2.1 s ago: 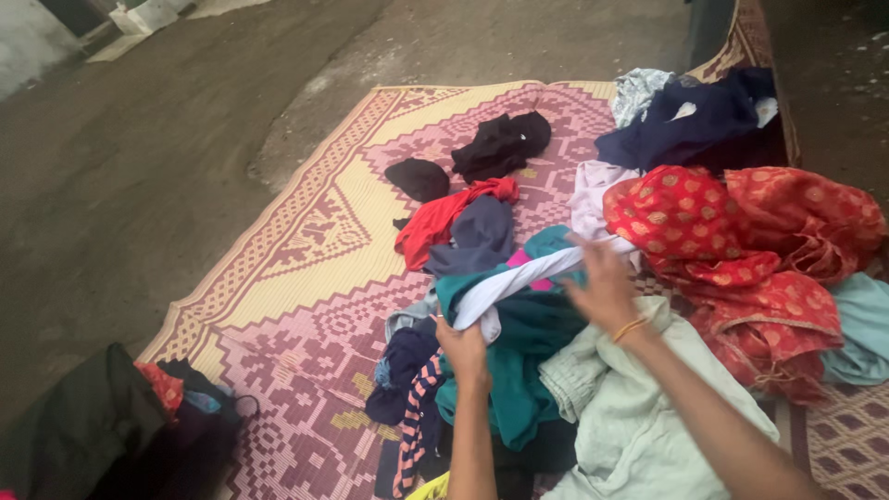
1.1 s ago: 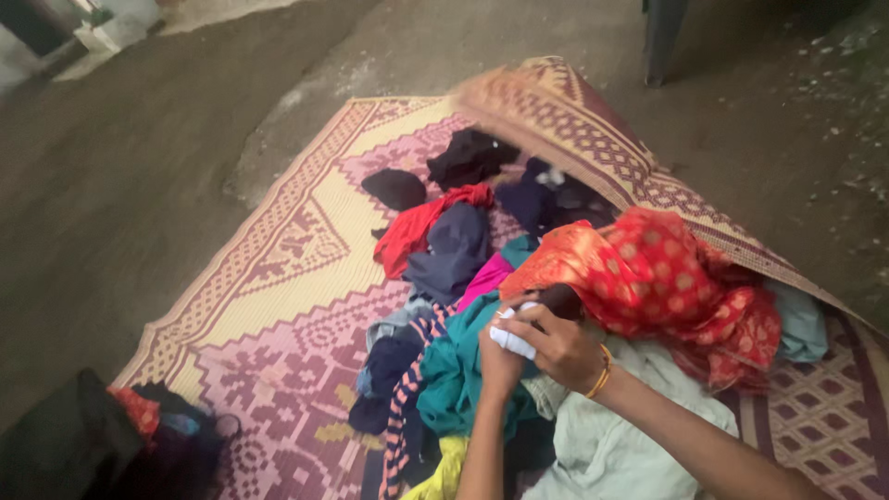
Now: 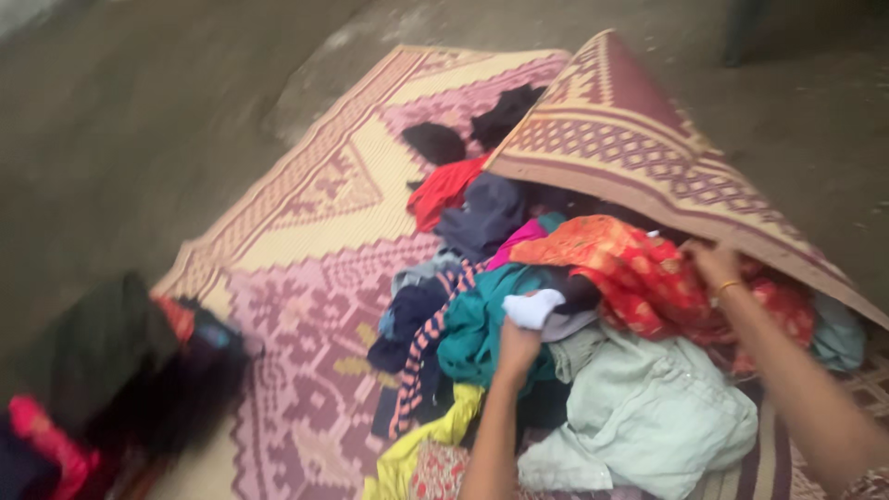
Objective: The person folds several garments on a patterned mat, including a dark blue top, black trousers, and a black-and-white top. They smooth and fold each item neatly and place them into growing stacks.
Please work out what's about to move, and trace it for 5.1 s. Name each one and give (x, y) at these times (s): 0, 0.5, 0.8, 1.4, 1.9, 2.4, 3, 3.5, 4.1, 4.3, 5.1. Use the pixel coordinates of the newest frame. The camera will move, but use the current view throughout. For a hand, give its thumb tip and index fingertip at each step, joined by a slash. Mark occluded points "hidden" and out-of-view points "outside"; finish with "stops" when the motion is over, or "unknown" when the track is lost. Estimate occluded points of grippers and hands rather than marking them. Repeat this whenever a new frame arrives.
black-and-white long-sleeved top: (563, 299) (593, 323) (546, 343) (464, 260) (351, 256) (238, 422) outside outside outside outside outside
red garment with gold pattern: (660, 285) (674, 296) (674, 296) (592, 250) (496, 334) stops
patterned woven mat: (361, 271) (333, 356) (325, 360) (240, 474) stops
left hand: (545, 309)/(548, 297) (553, 340)/(558, 322) (505, 366)/(496, 342) (414, 262)/(405, 252) (230, 267)/(225, 250) outside outside outside outside outside outside
right hand: (682, 239)/(684, 237) (697, 199)/(695, 200) (697, 204)/(692, 207) (572, 206)/(572, 196) (418, 288)/(399, 233) (273, 289)/(279, 289) outside outside outside/(322, 497) outside/(345, 480) (323, 490)/(313, 483)

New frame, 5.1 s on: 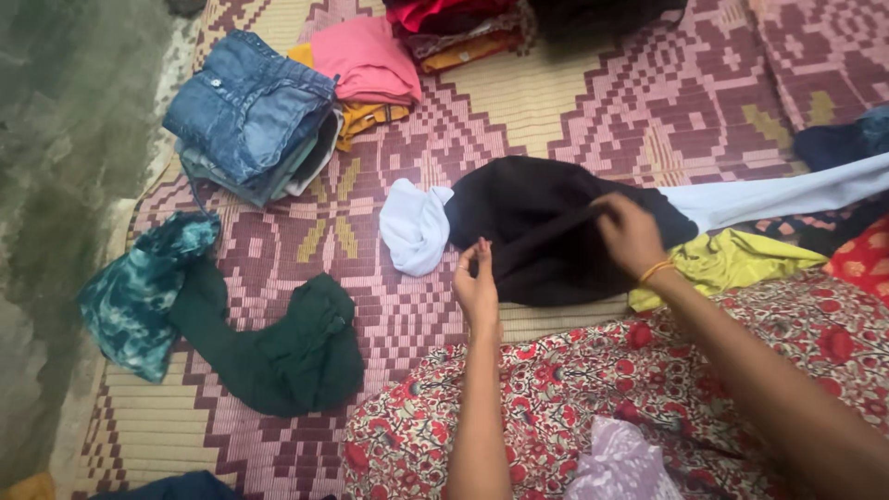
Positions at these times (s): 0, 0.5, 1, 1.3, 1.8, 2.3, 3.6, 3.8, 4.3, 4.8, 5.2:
black-and-white long-sleeved top: (558, 233) (589, 239) (571, 228) (577, 243) (570, 249) (629, 199) (473, 231) (478, 248) (465, 237) (495, 190) outside
left hand: (487, 240)/(491, 243) (561, 285)/(556, 268) (544, 267)/(549, 256) (559, 259)/(524, 235) (511, 283)/(487, 262) (517, 265)/(496, 227) (304, 217)/(286, 200) (350, 263)/(338, 255) (346, 286)/(354, 271) (332, 210)/(316, 213) (261, 44)/(212, 26)
right hand: (601, 216)/(595, 204) (534, 263)/(528, 240) (525, 271)/(527, 258) (586, 196)/(589, 194) (604, 263)/(589, 239) (716, 130)/(771, 76) (678, 177)/(675, 168) (576, 248)/(580, 224) (512, 241)/(533, 212) (629, 51)/(636, 38) outside

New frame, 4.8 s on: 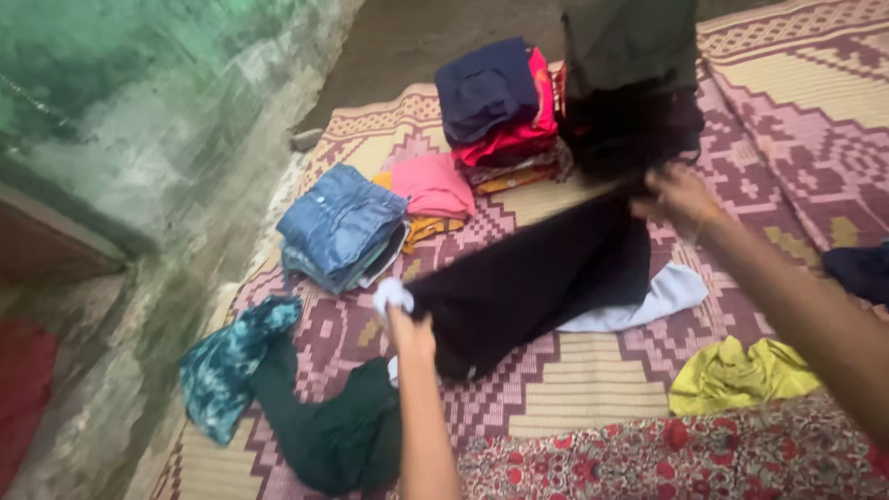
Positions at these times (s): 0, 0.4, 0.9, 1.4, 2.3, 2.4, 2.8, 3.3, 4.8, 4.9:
black-and-white long-sleeved top: (535, 285) (566, 122) (649, 264) (654, 259) (639, 280) (642, 281) (642, 292) (631, 297) (628, 305) (617, 303)
left hand: (391, 295)/(376, 297) (359, 171)/(328, 159) (532, 382)/(525, 356) (560, 338)/(555, 317) (545, 380)/(493, 351) (548, 386)/(491, 356) (543, 354)/(525, 324) (481, 307)/(484, 284) (467, 222)/(455, 219) (451, 221)/(439, 218)
right hand: (652, 175)/(658, 164) outside (842, 289)/(852, 288) (718, 308)/(716, 274) (690, 347)/(727, 307) (691, 348)/(735, 307) (689, 332)/(698, 295) (612, 301)/(613, 274) (691, 205)/(694, 181) (692, 203)/(701, 179)

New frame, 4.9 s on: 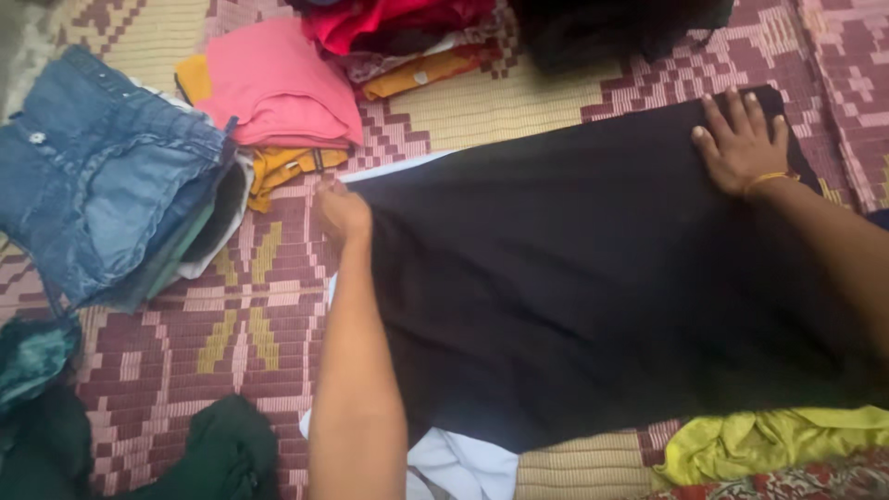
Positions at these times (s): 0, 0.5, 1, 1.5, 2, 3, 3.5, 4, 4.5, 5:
black-and-white long-sleeved top: (590, 278) (577, 262) (587, 261) (610, 276) (606, 260) (593, 239) (589, 230) (609, 224) (606, 243) (597, 242)
left hand: (356, 171)/(338, 166) (461, 238)/(442, 199) (529, 369)/(503, 318) (506, 449)/(487, 384) (450, 390)/(456, 371) (453, 374)/(458, 323) (429, 363)/(421, 314) (517, 355)/(511, 317) (436, 376)/(408, 355) (427, 374)/(396, 361)
right hand: (693, 130)/(705, 91) (692, 153)/(720, 113) (715, 272)/(733, 222) (718, 335)/(731, 296) (706, 359)/(687, 320) (753, 265)/(778, 225) (790, 255)/(816, 238) (738, 277)/(750, 233) (694, 316)/(702, 268) (464, 408)/(470, 363)

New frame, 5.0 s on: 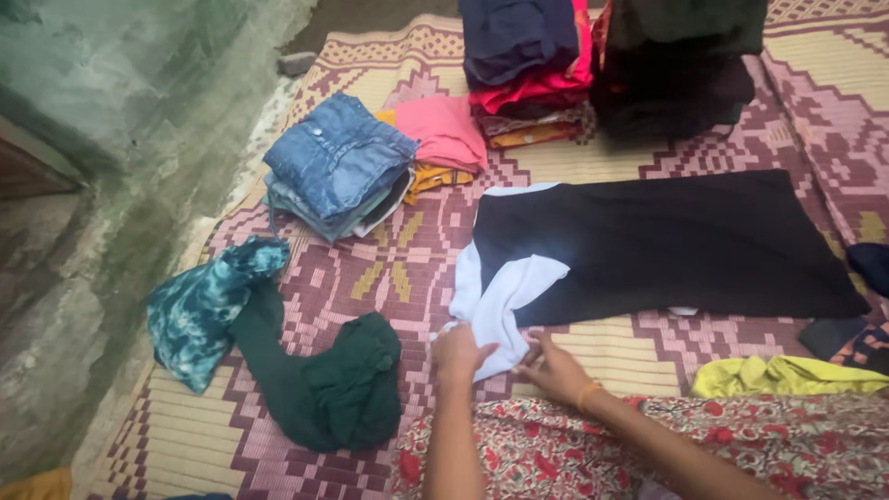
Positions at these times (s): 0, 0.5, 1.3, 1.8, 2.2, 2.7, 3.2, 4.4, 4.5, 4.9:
black-and-white long-sleeved top: (646, 250) (634, 241) (648, 257) (624, 278) (621, 280) (629, 277) stops
left hand: (492, 341)/(467, 329) (482, 266)/(483, 255) (473, 311)/(464, 301) (455, 315)/(437, 305) (464, 326)/(445, 311) (506, 344)/(504, 339) (510, 331)/(513, 318) (549, 358)/(528, 311) stops
right hand: (522, 366)/(530, 336) (555, 235)/(553, 239) (608, 321)/(626, 281) (645, 329)/(648, 293) (702, 323)/(711, 291) (712, 320)/(716, 286) (643, 297)/(650, 271) (607, 261)/(619, 281) (592, 275)/(618, 282) (644, 252)/(659, 259)

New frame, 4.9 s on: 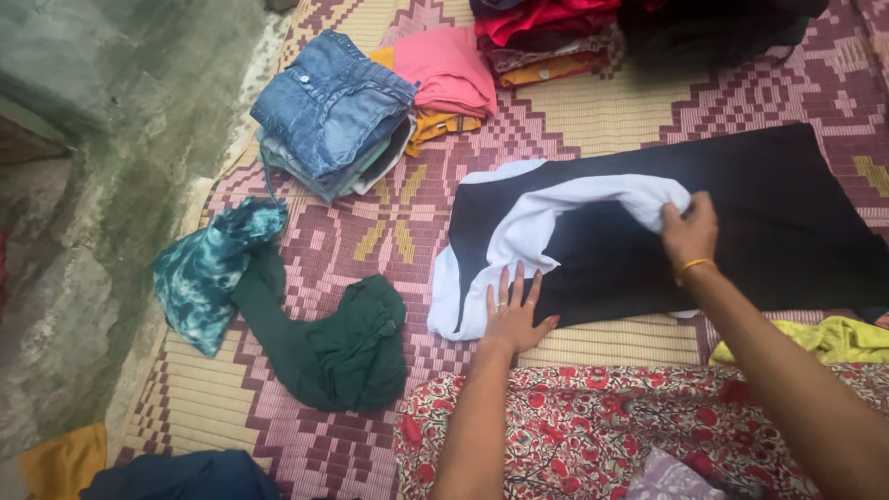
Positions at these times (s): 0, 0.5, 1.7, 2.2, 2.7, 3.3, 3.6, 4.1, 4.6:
black-and-white long-sleeved top: (653, 229) (641, 232) (638, 227) (650, 230) (643, 229) (637, 231) (641, 233) (635, 232) (626, 236)
left hand: (558, 320)/(538, 271) (556, 317)/(537, 270) (680, 316)/(666, 268) (708, 308)/(713, 266) (685, 320)/(705, 275) (681, 320)/(705, 271) (690, 318)/(709, 277) (693, 314)/(717, 279) (719, 316)/(730, 276)
right hand: (668, 206)/(684, 213) (796, 210)/(808, 207) (753, 261)/(774, 250) (722, 279)/(732, 267) (717, 289)/(723, 271) (760, 267)/(765, 255) (815, 252)/(818, 246) (802, 255)/(819, 245) (738, 286)/(741, 270)

